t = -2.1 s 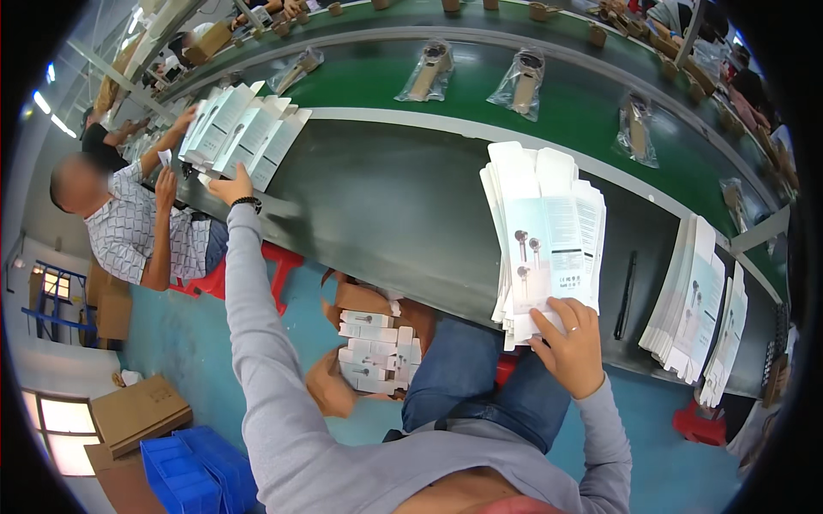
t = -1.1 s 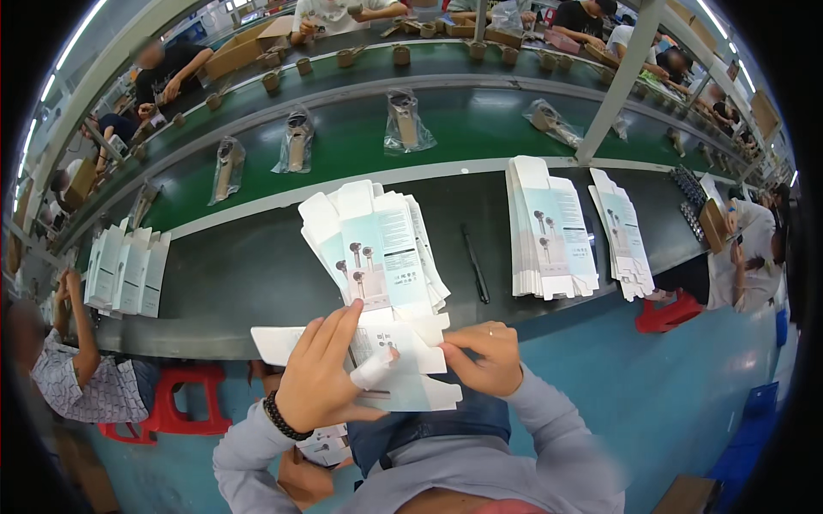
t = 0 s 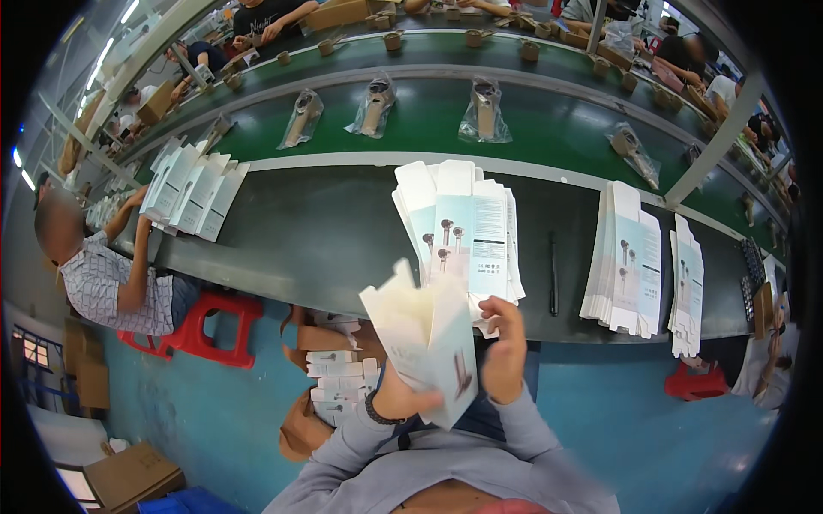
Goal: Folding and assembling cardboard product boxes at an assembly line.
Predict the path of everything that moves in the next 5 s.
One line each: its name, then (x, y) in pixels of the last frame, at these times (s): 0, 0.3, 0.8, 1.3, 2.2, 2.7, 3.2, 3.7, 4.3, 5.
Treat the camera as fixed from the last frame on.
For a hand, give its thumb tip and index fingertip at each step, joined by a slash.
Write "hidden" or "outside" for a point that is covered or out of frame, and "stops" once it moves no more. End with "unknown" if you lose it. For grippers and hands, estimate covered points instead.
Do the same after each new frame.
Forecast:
white and teal product box: (427, 344) (458, 350) (453, 362) (461, 360) (445, 373) (413, 363) (231, 230) (231, 201) stops
white and teal product box: (468, 238) (468, 238) (468, 238) (468, 238) (468, 238) (468, 238) (468, 238) (477, 249) (474, 349) (465, 372)
left hand: (439, 396)/(433, 321) (461, 394)/(421, 326) (456, 382)/(455, 331) (457, 377)/(428, 307) (472, 417)/(433, 357) (430, 415)/(382, 312) (212, 258)/(181, 253) (242, 230)/(198, 229) (456, 404)/(497, 324) (472, 410)/(470, 323)
right hand: (491, 345)/(490, 300) (450, 395)/(467, 315) (461, 388)/(472, 330) (495, 370)/(498, 332) (450, 368)/(459, 344) (418, 412)/(432, 333) (466, 339)/(464, 292) (511, 322)/(503, 309) (524, 429)/(490, 356) (454, 394)/(477, 332)

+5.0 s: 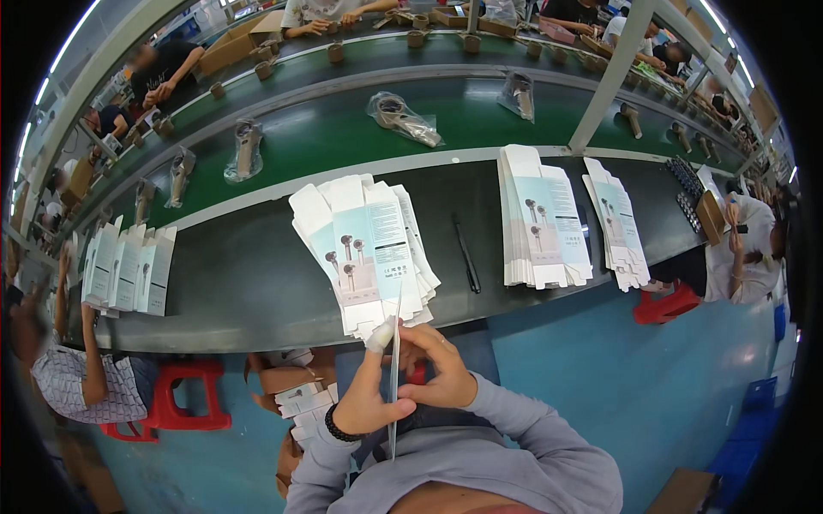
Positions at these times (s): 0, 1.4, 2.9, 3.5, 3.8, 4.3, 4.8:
white and teal product box: (395, 373) (366, 332) (400, 370) (390, 384) (356, 390) (163, 302) (165, 277)
left hand: (417, 406)/(390, 325) (390, 384)/(353, 317) (413, 386)/(389, 354) (437, 415)/(362, 371) (386, 432)/(353, 356) (161, 337)/(123, 338) (172, 299)/(138, 315)
right hand: (395, 396)/(395, 332) (427, 348)/(424, 287) (431, 372)/(421, 346) (405, 378)/(393, 347) (383, 433)/(358, 346) (387, 338)/(375, 293) (419, 319)/(406, 297)

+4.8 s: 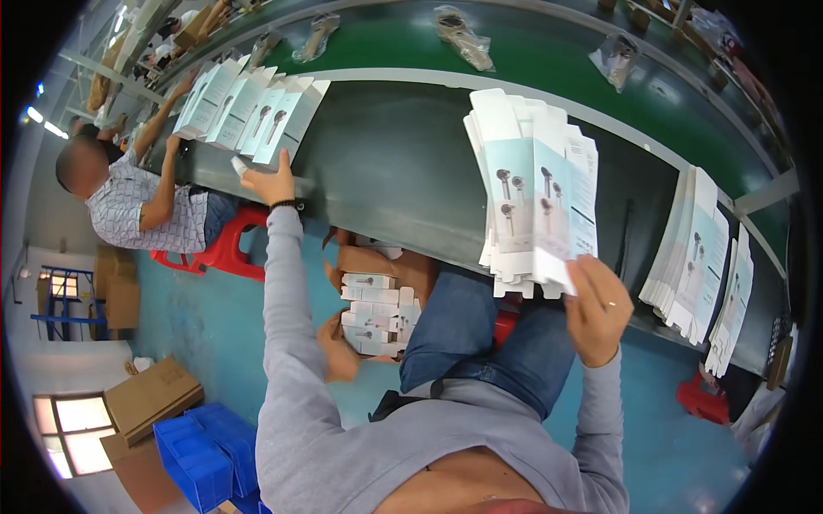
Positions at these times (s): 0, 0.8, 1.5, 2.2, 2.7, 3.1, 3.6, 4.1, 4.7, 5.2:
white and teal product box: (563, 206) (507, 316) (513, 298) (535, 287) (518, 318) (519, 330) (506, 339) (464, 339) (308, 141) (316, 138)
left hand: (291, 150)/(242, 156) (472, 349)/(527, 320) (514, 317)/(494, 266) (518, 355)/(485, 257) (522, 354)/(530, 297) (515, 340)/(519, 302) (523, 397)/(527, 334) (450, 379)/(436, 288) (296, 180)/(250, 182) (386, 224)/(317, 195)
right hand: (571, 294)/(575, 268) (548, 357)/(543, 335) (520, 319)/(545, 286) (551, 352)/(575, 261) (514, 359)/(544, 285) (553, 344)/(553, 310) (503, 337)/(517, 317) (467, 374)/(486, 305) (553, 480)/(589, 479) (552, 302)/(547, 278)

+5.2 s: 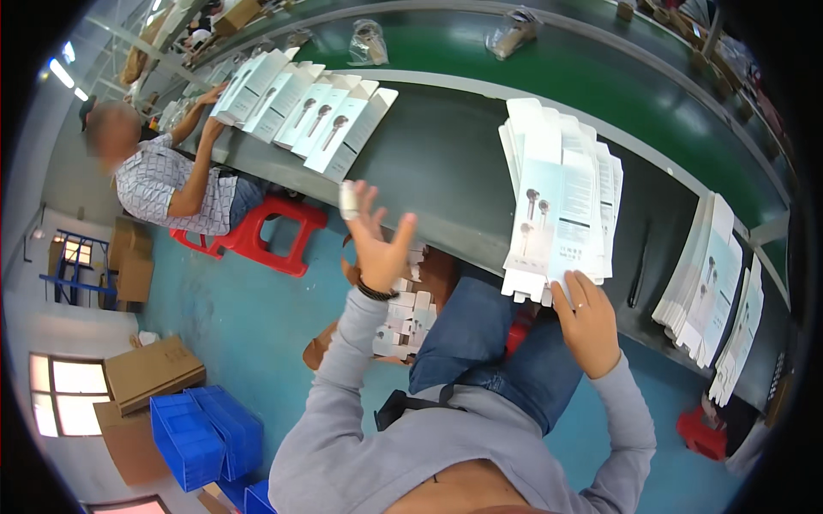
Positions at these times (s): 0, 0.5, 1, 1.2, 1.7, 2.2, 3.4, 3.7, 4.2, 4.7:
white and teal product box: (556, 218) (523, 289) (507, 341) (510, 327) (511, 319) (535, 314) (519, 343) (516, 336) (347, 190) (289, 109)
left hand: (410, 219)/(346, 186) (514, 327)/(538, 287) (493, 379)/(485, 295) (496, 346)/(477, 296) (447, 371)/(501, 296) (510, 371)/(499, 280) (528, 406)/(511, 316) (530, 397)/(496, 316) (275, 245)/(215, 195) (269, 131)/(235, 139)
right hand: (564, 309)/(561, 285) (590, 365)/(586, 346) (503, 384)/(532, 342) (495, 368)/(536, 330) (525, 354)/(536, 297) (519, 352)/(571, 279) (524, 343)/(539, 336) (515, 346)/(533, 303) (502, 336)/(535, 270) (533, 305)/(540, 264)

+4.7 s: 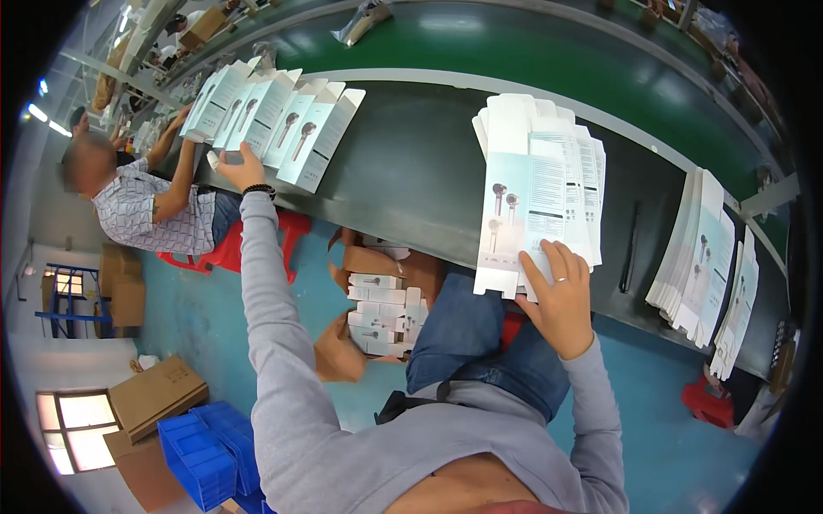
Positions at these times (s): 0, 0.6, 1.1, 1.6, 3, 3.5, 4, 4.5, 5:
white and teal product box: (521, 206) (486, 281) (508, 318) (489, 282) (510, 331) (517, 337) (499, 335) (486, 321) (299, 155)
left hand: (242, 142)/(209, 155) (478, 327)/(514, 281) (504, 381)/(515, 275) (504, 299)/(473, 255) (523, 372)/(539, 318) (521, 348)/(507, 289) (525, 377)/(493, 318) (511, 372)/(470, 284) (244, 208)/(195, 181)
right hand: (525, 299)/(529, 257) (558, 343)/(544, 319) (521, 356)/(544, 306) (504, 321)/(512, 299) (506, 371)/(537, 306) (551, 370)/(565, 312) (510, 332)/(518, 321) (490, 346)/(519, 273) (511, 298)/(533, 238)

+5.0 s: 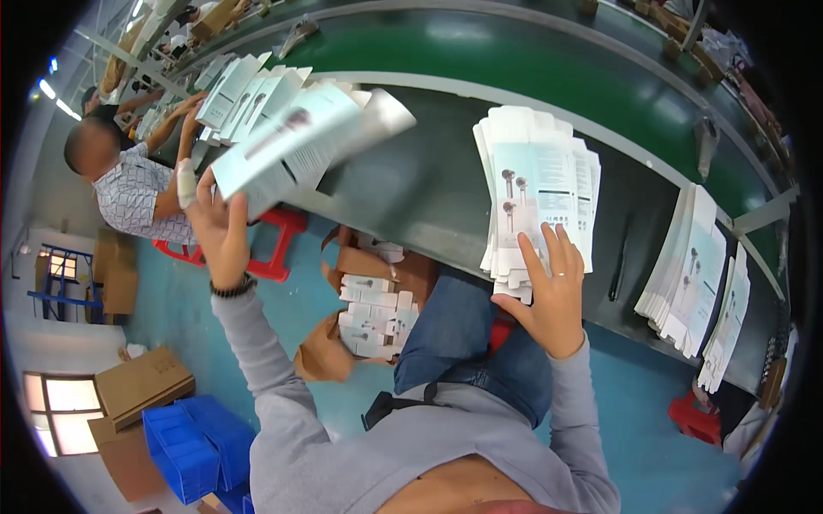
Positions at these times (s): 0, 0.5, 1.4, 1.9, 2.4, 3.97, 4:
white and teal product box: (302, 148) (328, 126) (326, 134) stops
white and teal product box: (534, 193) (562, 203) (490, 301) (487, 307) (499, 273) (507, 334) (506, 334)
left hand: (245, 196)/(197, 166) (312, 154)/(251, 141) (460, 344)/(470, 281) (452, 352)/(483, 271) (497, 355)/(476, 252) (512, 394)/(513, 328) (512, 394)/(514, 329)
right hand: (501, 299)/(526, 241) (570, 287)/(573, 271) (544, 322)/(545, 283) (505, 323)/(523, 283) (549, 346)/(560, 264) (497, 330)/(506, 305) (496, 329)/(505, 303)

